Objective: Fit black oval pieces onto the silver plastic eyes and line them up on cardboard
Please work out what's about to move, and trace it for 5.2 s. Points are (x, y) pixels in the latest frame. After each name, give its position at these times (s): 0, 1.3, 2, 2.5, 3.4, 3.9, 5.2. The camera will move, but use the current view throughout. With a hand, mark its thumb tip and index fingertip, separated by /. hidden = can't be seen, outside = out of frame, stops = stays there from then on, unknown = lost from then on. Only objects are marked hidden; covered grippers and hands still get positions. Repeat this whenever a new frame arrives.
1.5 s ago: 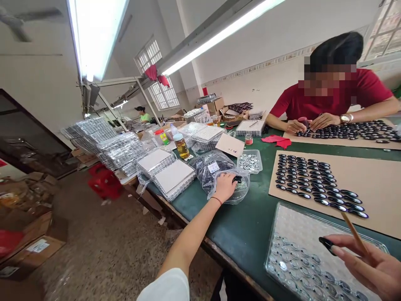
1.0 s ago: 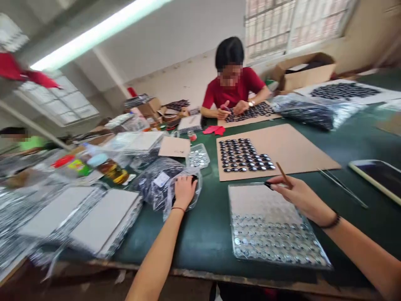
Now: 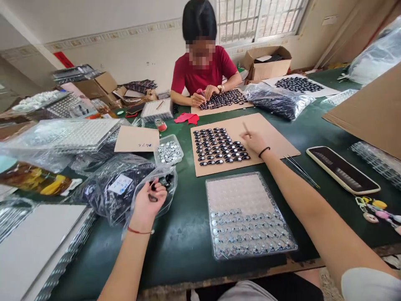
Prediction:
wooden pick-up stick: (247, 130) (262, 191) (264, 186) (260, 202) (254, 204) (240, 184) (259, 145)
black oval piece: (154, 186) (218, 202) (219, 205) (226, 202) (224, 204) (226, 202) (237, 143)
black oval piece: (152, 198) hidden hidden hidden hidden hidden (209, 198)
left hand: (154, 184)/(158, 182) (233, 202)/(234, 196) (234, 202)/(232, 203) (238, 207)/(235, 199) (235, 206)/(235, 200) (236, 206)/(235, 198) (215, 189)/(218, 183)
right hand: (243, 135)/(242, 137) (249, 192)/(246, 199) (253, 184)/(249, 193) (246, 203)/(243, 208) (239, 203)/(239, 209) (233, 201)/(230, 198) (251, 142)/(243, 155)

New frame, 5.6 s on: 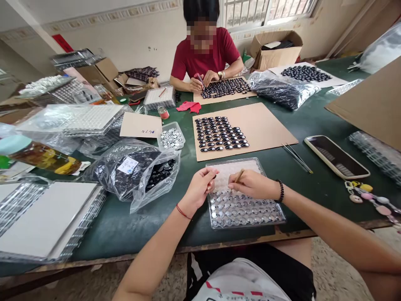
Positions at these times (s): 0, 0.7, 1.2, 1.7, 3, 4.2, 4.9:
wooden pick-up stick: (237, 178) (259, 171) (275, 161) (256, 183) (238, 172) (245, 113) (245, 110)
black oval piece: (213, 177) (219, 181) (209, 171) (224, 181) (229, 185) (241, 122) hidden
black oval piece: hidden hidden hidden hidden hidden (168, 159) (175, 166)
silver plastic eye: hidden (228, 179) (242, 169) (229, 181) hidden hidden hidden
left hand: (218, 169)/(218, 175) (233, 183)/(233, 180) (218, 170)/(217, 173) (234, 186)/(232, 179) (238, 190)/(238, 181) (168, 156)/(168, 159) (176, 158)/(177, 162)
right hand: (230, 183)/(233, 190) (250, 171)/(242, 176) (264, 159)/(254, 165) (242, 183)/(239, 187) (231, 185)/(229, 180) (242, 123)/(240, 122) (242, 116)/(240, 120)

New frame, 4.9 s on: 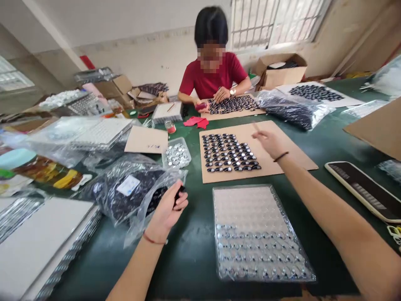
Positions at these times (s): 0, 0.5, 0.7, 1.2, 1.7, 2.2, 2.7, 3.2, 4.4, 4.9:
wooden pick-up stick: (258, 130) (242, 216) (252, 212) (267, 213) (266, 212) (265, 207) (274, 197) (271, 195) (262, 216) (258, 217)
black oval piece: (180, 190) (206, 181) (210, 203) (224, 209) (224, 212) (216, 205) (221, 208) (207, 198) (227, 210) (227, 211)
silver plastic eye: hidden (235, 232) (237, 226) (242, 211) (238, 211) (240, 206) (241, 206) (241, 205) (237, 210) (236, 211)
left hand: (182, 181)/(183, 185) (202, 176)/(206, 178) (214, 188)/(214, 190) (237, 208)/(237, 206) (236, 209)/(232, 222) (227, 201)/(228, 210) (232, 203)/(232, 200) (209, 184)/(216, 197) (240, 216)/(238, 206) (240, 216)/(239, 207)
right hand: (254, 135)/(251, 139) (233, 222)/(240, 232) (242, 217)/(242, 226) (252, 215)/(246, 217) (251, 212)/(247, 214) (251, 207)/(250, 209) (263, 197)/(259, 202) (262, 196)/(258, 201) (247, 217)/(245, 218) (245, 216)/(245, 219)

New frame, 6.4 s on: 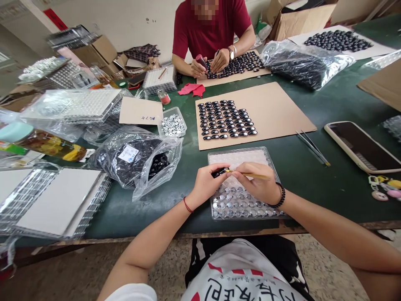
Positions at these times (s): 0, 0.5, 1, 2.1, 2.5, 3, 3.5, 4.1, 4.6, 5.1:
wooden pick-up stick: (249, 174) (248, 157) (237, 156) (239, 100) (234, 141) (235, 147) (245, 149) (258, 152) (263, 154) (249, 169)
black oval piece: hidden hidden hidden (204, 159) (204, 157) (209, 161) (213, 164) (216, 162) (213, 166) (220, 169)
silver plastic eye: hidden hidden hidden hidden hidden (227, 159) (226, 158) (224, 158) (228, 159) (227, 169)
left hand: (231, 174)/(231, 167) (233, 178)/(233, 173) (233, 179)/(234, 169) (204, 151)/(208, 155) (205, 152)/(209, 153) unknown
right hand: (235, 174)/(235, 178) (238, 159)/(239, 170) (228, 173)/(225, 167) (238, 103)/(239, 104) (227, 137)/(227, 150) (224, 153)/(226, 156) (225, 162)/(227, 160) (249, 148)/(242, 155) (249, 153)/(241, 158) (236, 169)/(231, 171)

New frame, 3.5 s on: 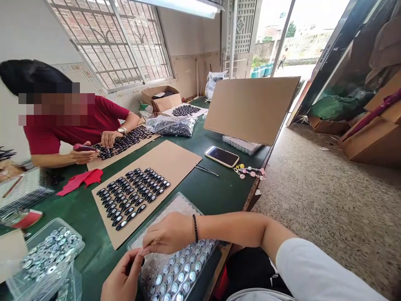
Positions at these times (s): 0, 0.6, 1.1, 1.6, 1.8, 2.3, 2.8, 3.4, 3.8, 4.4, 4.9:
wooden pick-up stick: (153, 226) (161, 221) (165, 221) (164, 243) (162, 242) (163, 248) (147, 235) (147, 177) (145, 165) (144, 232) (158, 227)
black oval piece: (142, 261) (134, 263) (133, 272) (146, 264) (148, 263) (149, 263) (150, 265) (144, 189) hidden hidden hidden
black oval piece: hidden hidden hidden hidden hidden hidden hidden outside (107, 277) (110, 271) (116, 284)
silver plastic eye: (138, 252) (133, 255) (138, 252) (143, 264) (149, 258) (150, 260) hidden hidden hidden hidden hidden
left hand: (143, 252)/(142, 253) (137, 255)/(142, 247) (145, 258)/(150, 257) (157, 258)/(158, 248) (158, 260)/(158, 248) (159, 259)/(160, 248) (160, 261)/(162, 253) (85, 285)/(89, 282) (106, 276)/(109, 262) (109, 266)/(117, 257) (132, 263)/(138, 266)
right hand: (142, 254)/(147, 247) (151, 226)/(153, 234) (153, 230)/(153, 237) (149, 257)/(151, 261) (150, 255)/(152, 259) (150, 262)/(154, 264) (149, 246)/(155, 248) (148, 188)/(143, 190) (150, 170)/(149, 170) (131, 239)/(143, 245) (143, 246)/(152, 245)

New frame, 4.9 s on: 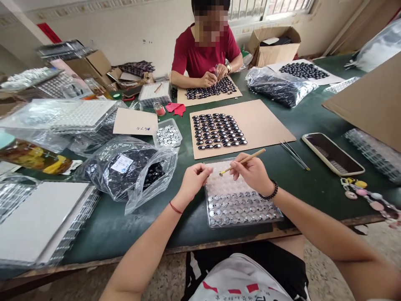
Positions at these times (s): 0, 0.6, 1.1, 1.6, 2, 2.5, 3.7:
wooden pick-up stick: (244, 161) (252, 167) (263, 157) (240, 154) (240, 144) (238, 156) (254, 158)
black oval piece: (200, 171) (210, 178) (171, 143) (213, 169) (219, 165) (216, 165) (214, 174)
silver plastic eye: (221, 174) (221, 173) (229, 163) hidden hidden hidden (225, 169)
left hand: (213, 168)/(213, 173) (223, 177)/(223, 174) (175, 135)/(179, 139) (223, 168)/(223, 163) (227, 164)/(222, 166) (224, 164)/(220, 167) (228, 171)/(228, 169)
right hand: (230, 164)/(231, 168) (238, 167)/(237, 173) (253, 155)/(248, 162) (232, 160)/(236, 164) (239, 154)/(236, 154) (236, 160)/(236, 162) (245, 158)/(243, 164)

